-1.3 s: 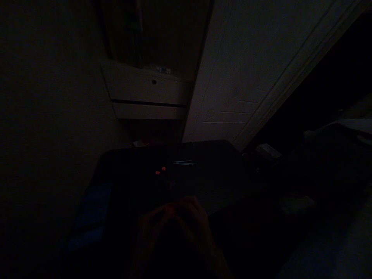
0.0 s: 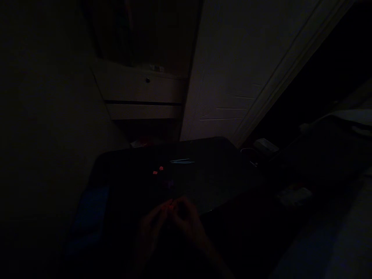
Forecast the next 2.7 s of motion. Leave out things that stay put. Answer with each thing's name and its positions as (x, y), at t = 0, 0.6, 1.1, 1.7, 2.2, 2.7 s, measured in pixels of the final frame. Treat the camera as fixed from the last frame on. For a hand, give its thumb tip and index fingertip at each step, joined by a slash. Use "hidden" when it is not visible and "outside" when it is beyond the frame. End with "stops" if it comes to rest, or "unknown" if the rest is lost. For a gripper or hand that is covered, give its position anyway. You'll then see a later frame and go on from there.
right hand: (168, 209)/(171, 210) (175, 212)/(175, 209) (174, 209)/(173, 208) (170, 214)/(167, 201) (174, 207)/(172, 199) (174, 209)/(169, 205)

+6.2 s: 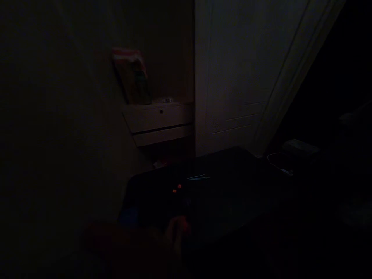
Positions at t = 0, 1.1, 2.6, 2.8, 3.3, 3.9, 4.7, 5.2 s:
small red object: hidden (184, 215) (186, 224) (186, 225) (190, 222) (190, 222) (184, 223) (185, 224)

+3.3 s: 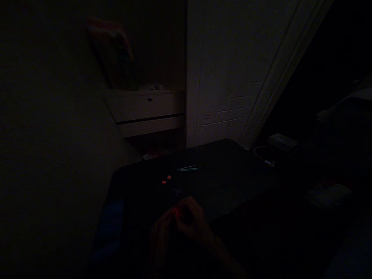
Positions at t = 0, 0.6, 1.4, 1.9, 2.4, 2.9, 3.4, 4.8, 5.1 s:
left hand: (170, 216)/(173, 212) (182, 215)/(181, 207) (170, 214)/(172, 209) (168, 212)/(173, 209) (172, 210)/(174, 207) (179, 211)/(177, 207) (176, 212)/(177, 210) (173, 211)/(175, 208) (171, 212)/(172, 208)
right hand: (176, 214)/(176, 210) (176, 217)/(178, 216) (172, 220)/(169, 212) (172, 222)/(169, 210) (173, 219)/(172, 213) (178, 215)/(175, 202) (176, 217)/(174, 209) (176, 215)/(174, 211) (174, 217)/(171, 210)

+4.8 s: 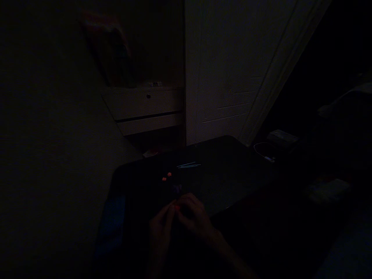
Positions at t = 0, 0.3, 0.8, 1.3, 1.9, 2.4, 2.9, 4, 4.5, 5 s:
right hand: (177, 211)/(175, 207) (175, 212)/(172, 206) (173, 214)/(168, 204) (176, 212)/(171, 199) (173, 218)/(168, 202) (173, 219)/(169, 201) (177, 208)/(175, 202) (178, 206)/(177, 213) (178, 203)/(178, 212) (182, 206)/(180, 211)

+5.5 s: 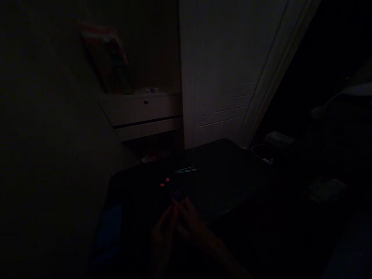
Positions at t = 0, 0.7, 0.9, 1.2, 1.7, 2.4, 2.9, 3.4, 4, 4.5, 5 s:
small red object: (176, 206) (171, 210) (172, 211) (173, 213) (179, 210) (182, 211) (178, 207) (173, 208) (169, 212) (165, 217) (164, 218)
left hand: (176, 212)/(175, 206) (172, 214)/(171, 212) (171, 212)/(171, 208) (168, 210)/(169, 205) (168, 211)/(169, 207) (170, 211)/(171, 208) (171, 211)/(173, 207) (174, 211)/(174, 207) (174, 212)/(173, 208) (166, 214)/(168, 215) (165, 216)/(163, 213)
right hand: (173, 223)/(170, 202) (171, 229)/(168, 205) (173, 224)/(168, 206) (173, 220)/(170, 209) (176, 210)/(175, 214) (182, 212)/(179, 217) (177, 215)/(172, 201) (175, 218)/(168, 207) (178, 217)/(172, 209) (183, 210)/(176, 208) (171, 226)/(167, 212)

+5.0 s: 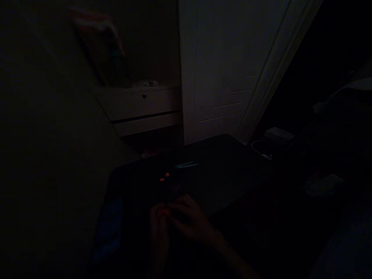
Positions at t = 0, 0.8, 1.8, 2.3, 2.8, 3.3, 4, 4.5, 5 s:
small red object: (164, 212) (174, 210) (177, 207) (175, 207) (174, 210) (177, 207) (251, 152) (240, 152) hidden
left hand: (165, 210)/(163, 207) (170, 210)/(174, 202) (175, 207)/(177, 204) (175, 206)/(175, 208) (174, 207)/(174, 211) (174, 206)/(172, 212) (175, 205)/(175, 209) stops
right hand: (171, 219)/(167, 206) (174, 214)/(173, 210) (179, 210)/(174, 210) (178, 208)/(176, 208) (172, 217)/(175, 212) (173, 213)/(175, 209) (251, 152)/(249, 153) (237, 155)/(237, 153) unknown

